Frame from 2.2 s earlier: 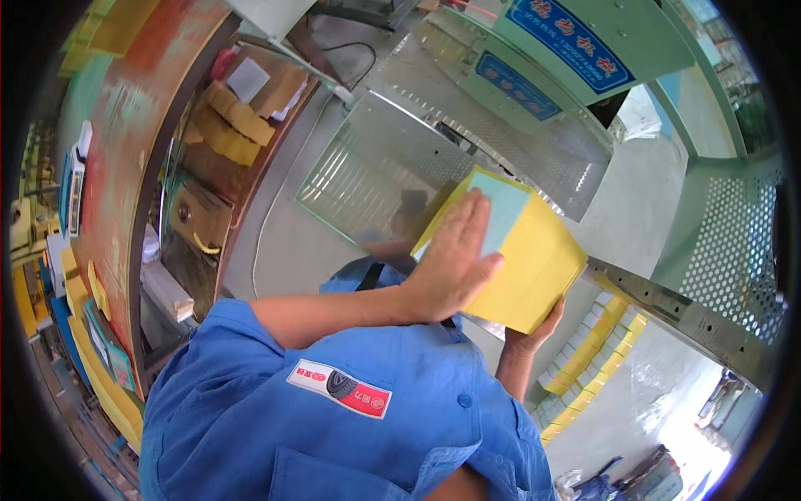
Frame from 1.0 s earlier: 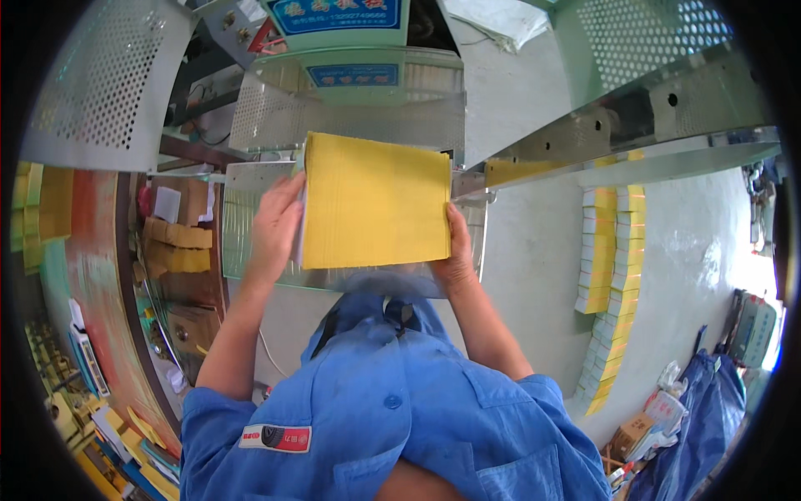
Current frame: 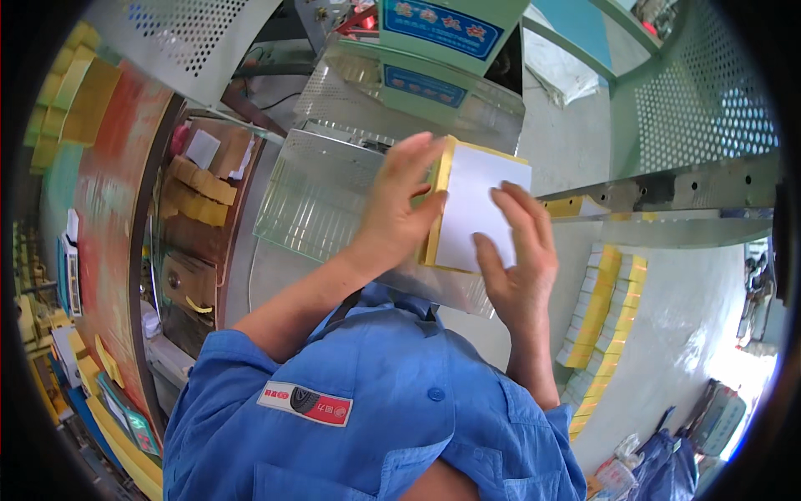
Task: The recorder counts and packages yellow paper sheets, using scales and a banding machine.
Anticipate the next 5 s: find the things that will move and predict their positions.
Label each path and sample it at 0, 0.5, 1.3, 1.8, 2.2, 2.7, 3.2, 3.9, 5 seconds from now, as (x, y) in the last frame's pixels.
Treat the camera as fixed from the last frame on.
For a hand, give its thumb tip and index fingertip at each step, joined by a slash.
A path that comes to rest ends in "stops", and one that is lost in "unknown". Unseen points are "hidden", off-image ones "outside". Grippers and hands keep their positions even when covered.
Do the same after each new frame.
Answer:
stack of yellow paper sheets: (466, 210) (453, 209) (467, 211) (462, 207) (464, 208) (468, 209) (473, 207) (476, 220) (418, 261)
white cover sheet: (483, 207) (483, 203) (506, 190) (483, 192) (479, 197) (474, 196) (468, 198) (465, 199) (420, 247)
left hand: (445, 196)/(449, 155) (440, 205)/(432, 207) (445, 209)/(435, 158) (439, 210)/(436, 164) (424, 208)/(433, 169) (430, 210)/(428, 164) (479, 204)/(485, 169) (471, 220)/(490, 183) (411, 267)/(448, 246)
right hand: (492, 239)/(504, 203) (463, 270)/(464, 232) (510, 254)/(509, 248) (463, 254)/(463, 246) (453, 257)/(455, 247) (439, 259)/(444, 250) (487, 275)/(497, 263) (504, 216)/(500, 191) (435, 301)/(439, 287)

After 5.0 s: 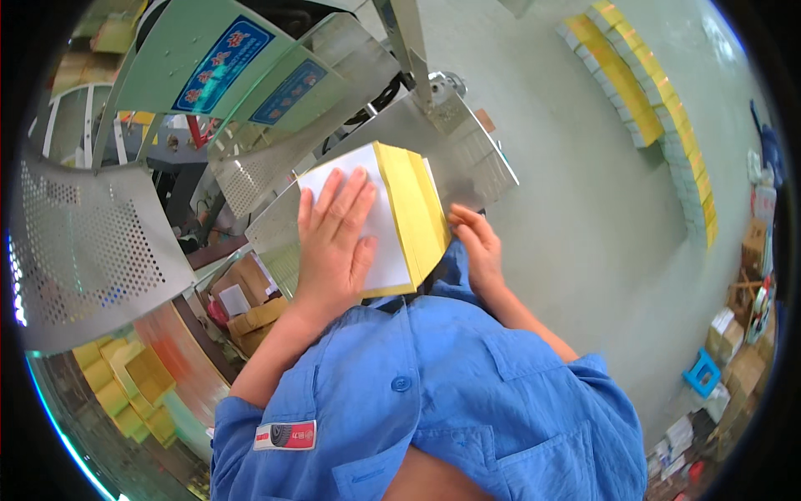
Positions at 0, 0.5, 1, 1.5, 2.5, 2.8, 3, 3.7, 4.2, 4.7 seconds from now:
stack of yellow paper sheets: (394, 219) (404, 239) (362, 232) (365, 230) (370, 223) (368, 191) (370, 189) (335, 135) stops
white cover sheet: (357, 220) (370, 240) hidden hidden hidden hidden hidden hidden hidden hidden
left hand: (370, 240)/(375, 194) (371, 258)/(388, 214) (313, 260)/(304, 231) (298, 258)/(300, 226) (306, 247)/(314, 227) (308, 232)/(311, 213) (309, 230)/(314, 211) (282, 178)/(295, 159) (289, 175)/(291, 155) (289, 175)/(301, 157)
right hand: (459, 226)/(453, 211) (454, 246)/(442, 241) (422, 235)/(430, 226) (438, 183)/(432, 193) (430, 184)/(422, 173) (420, 137)/(405, 133) (422, 135)/(407, 132) (391, 83)/(375, 87) stops

